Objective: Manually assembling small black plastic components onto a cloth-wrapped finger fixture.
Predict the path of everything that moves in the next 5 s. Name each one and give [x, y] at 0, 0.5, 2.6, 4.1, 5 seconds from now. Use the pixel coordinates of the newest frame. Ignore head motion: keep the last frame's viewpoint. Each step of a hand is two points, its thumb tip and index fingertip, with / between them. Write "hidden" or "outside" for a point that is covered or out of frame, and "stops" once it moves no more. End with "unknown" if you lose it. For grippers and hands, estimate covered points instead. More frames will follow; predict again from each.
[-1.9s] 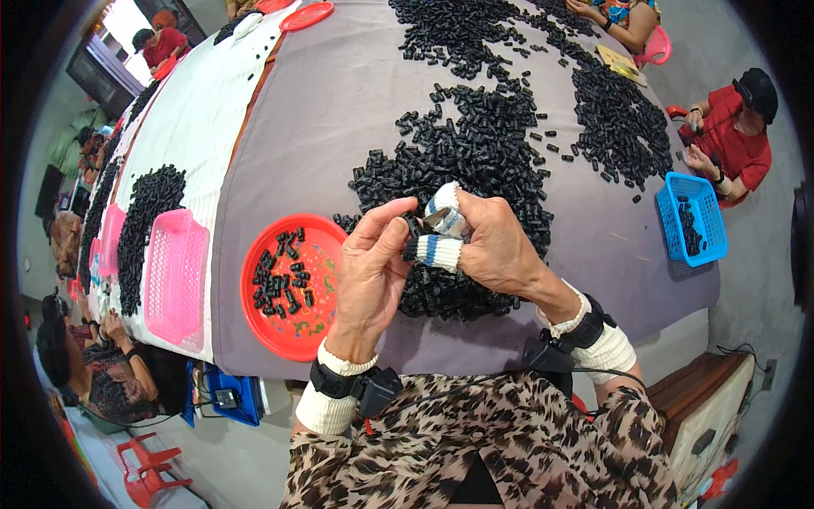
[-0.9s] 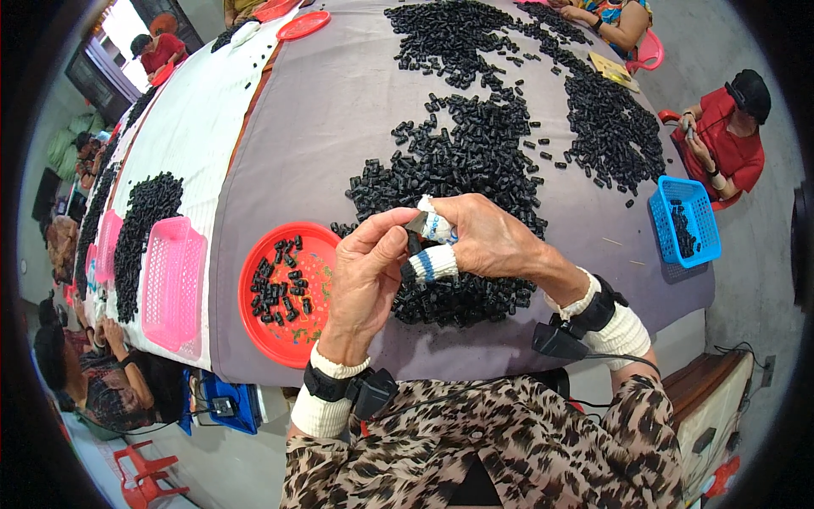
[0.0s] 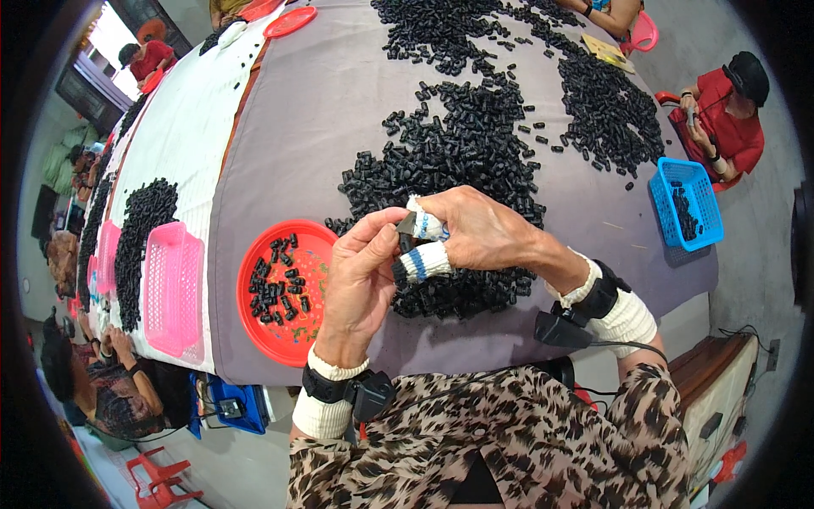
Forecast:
small metal trimming blade: [408, 224] [405, 240] [445, 174] [409, 207] [405, 225]
small black plastic cylinder: hidden hidden hidden [385, 224] [399, 243]
left hand: [386, 227]/[402, 210] [387, 232]/[403, 219] [410, 245]/[404, 232] [363, 218]/[382, 196] [386, 225]/[399, 208]
right hand: [408, 267]/[427, 240] [424, 262]/[431, 242] [458, 192]/[467, 191] [400, 253]/[414, 223] [402, 265]/[416, 231]

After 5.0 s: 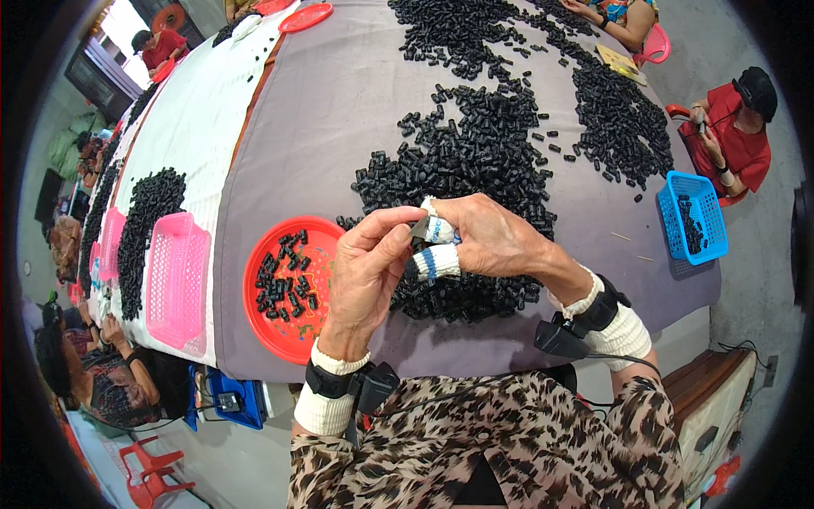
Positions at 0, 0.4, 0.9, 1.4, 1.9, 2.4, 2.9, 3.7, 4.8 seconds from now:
small metal trimming blade: [421, 228] [440, 204] [438, 200] [416, 219] [417, 226] [419, 238] [423, 226] [423, 240] [424, 237]
small black plastic cylinder: [415, 246] [413, 234] [402, 228] [407, 239] [415, 242] [416, 247] [421, 245] [422, 252] [423, 251]
left hand: [403, 227]/[416, 211] [395, 228]/[404, 209] [387, 226]/[401, 203] [386, 233]/[402, 208] [397, 233]/[412, 208] [405, 234]/[418, 212] [402, 233]/[417, 212] [409, 239]/[421, 219] [409, 239]/[422, 217]
right hand: [417, 268]/[431, 235] [422, 243]/[439, 226] [419, 245]/[434, 224] [412, 268]/[431, 237] [424, 260]/[443, 235] [419, 262]/[449, 234] [422, 276]/[439, 241] [435, 263]/[447, 244] [431, 268]/[445, 243]

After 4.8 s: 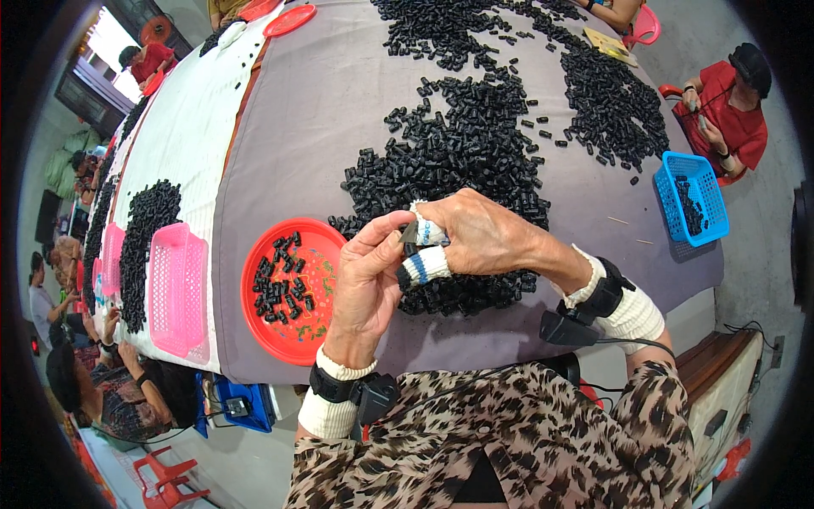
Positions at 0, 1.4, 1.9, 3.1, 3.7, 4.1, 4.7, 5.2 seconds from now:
small metal trimming blade: [411, 233] [398, 227] [402, 233] [406, 237] [405, 238] [438, 165] [488, 182] [468, 181]
left hand: [395, 236]/[406, 213] [380, 228]/[393, 214] [388, 231]/[398, 220] [388, 231]/[400, 218] [386, 232]/[399, 219] [300, 261]/[297, 248] [467, 236]/[456, 227] [410, 201]/[418, 199]
right hand: [419, 264]/[432, 238] [406, 261]/[419, 239] [408, 265]/[425, 242] [420, 261]/[428, 244] [431, 254]/[427, 244] [446, 187]/[453, 190] [504, 202]/[498, 209] [475, 206]/[476, 205]

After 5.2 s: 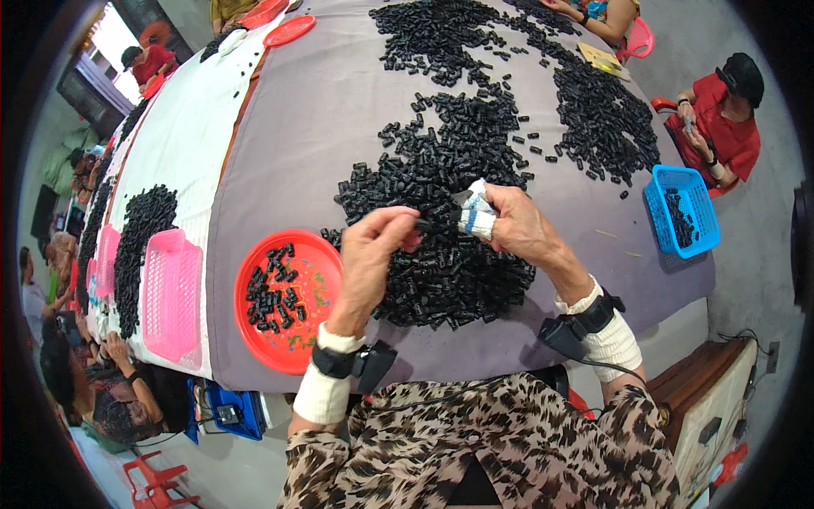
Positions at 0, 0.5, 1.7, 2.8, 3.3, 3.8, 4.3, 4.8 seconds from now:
small metal trimming blade: [462, 197] [386, 214] [399, 209] [391, 225] [393, 225] [398, 237] [401, 235] [408, 230]
small black plastic cylinder: [421, 225] [366, 234] [379, 227] [387, 242] [389, 243] [391, 245] [398, 250] [406, 246]
left hand: [405, 216]/[413, 213] [339, 228]/[356, 212] [366, 225]/[375, 199] [371, 230]/[384, 209] [372, 235]/[386, 214] [380, 234]/[391, 214] [386, 236]/[397, 219] [391, 237]/[403, 219]
right hand: [467, 221]/[469, 220] [377, 251]/[388, 232] [389, 243]/[408, 220] [386, 268]/[399, 235] [401, 256]/[410, 235] [404, 262]/[419, 242] [402, 269]/[417, 245] [406, 266]/[423, 241]

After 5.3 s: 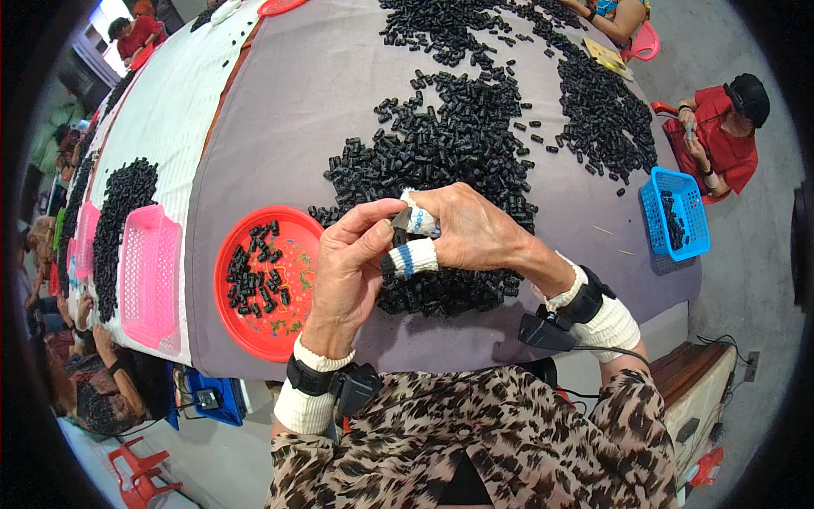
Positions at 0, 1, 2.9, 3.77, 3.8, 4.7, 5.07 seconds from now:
small metal trimming blade: [402, 218] [405, 210] [476, 190] [404, 203] [403, 203] [392, 207] [397, 215]
small black plastic cylinder: hidden hidden hidden [370, 222] [369, 223] [388, 228] [391, 234]
left hand: [384, 223]/[398, 203] [381, 221]/[395, 203] [437, 244]/[426, 237] [348, 216]/[363, 199] [347, 216]/[362, 197] [368, 211]/[381, 194] [377, 214]/[387, 200]
right hand: [396, 261]/[413, 228] [403, 252]/[418, 227] [486, 212]/[486, 216] [383, 235]/[400, 218] [382, 236]/[398, 217] [387, 254]/[414, 218] [404, 245]/[418, 223]

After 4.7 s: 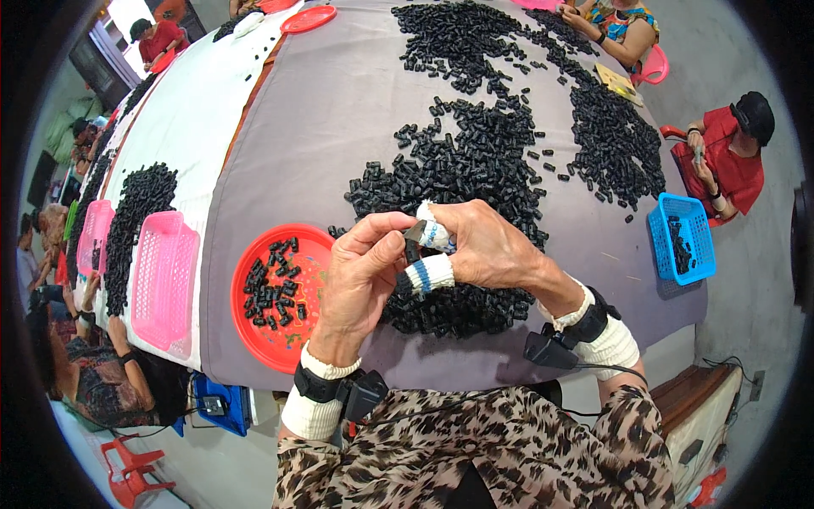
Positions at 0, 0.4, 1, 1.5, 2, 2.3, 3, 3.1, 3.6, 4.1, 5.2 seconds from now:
small metal trimming blade: [416, 232] [420, 239] [430, 248] [429, 251] [428, 246] [426, 255] [424, 255] [423, 255] [418, 244] [415, 245] [466, 178]
small black plastic cylinder: [412, 251] [415, 256] [426, 265] [423, 257] [423, 264] [423, 266] [422, 269] [421, 270] [404, 263] [408, 262] hidden
left hand: [395, 234]/[407, 219] [402, 238]/[412, 225] [416, 245]/[424, 235] [411, 243]/[419, 231] [410, 247]/[420, 235] [411, 249]/[421, 238] [410, 253]/[419, 243] [409, 253]/[418, 243] [392, 253]/[401, 237] [394, 248]/[407, 234] [343, 275]/[341, 267]
right hand: [410, 275]/[436, 242] [426, 268]/[439, 248] [425, 280]/[437, 258] [427, 279]/[442, 258] [434, 278]/[442, 257] [435, 279]/[445, 263] [425, 286]/[441, 265] [428, 284]/[440, 266] [408, 285]/[424, 260] [411, 282]/[428, 256] [475, 202]/[472, 213]

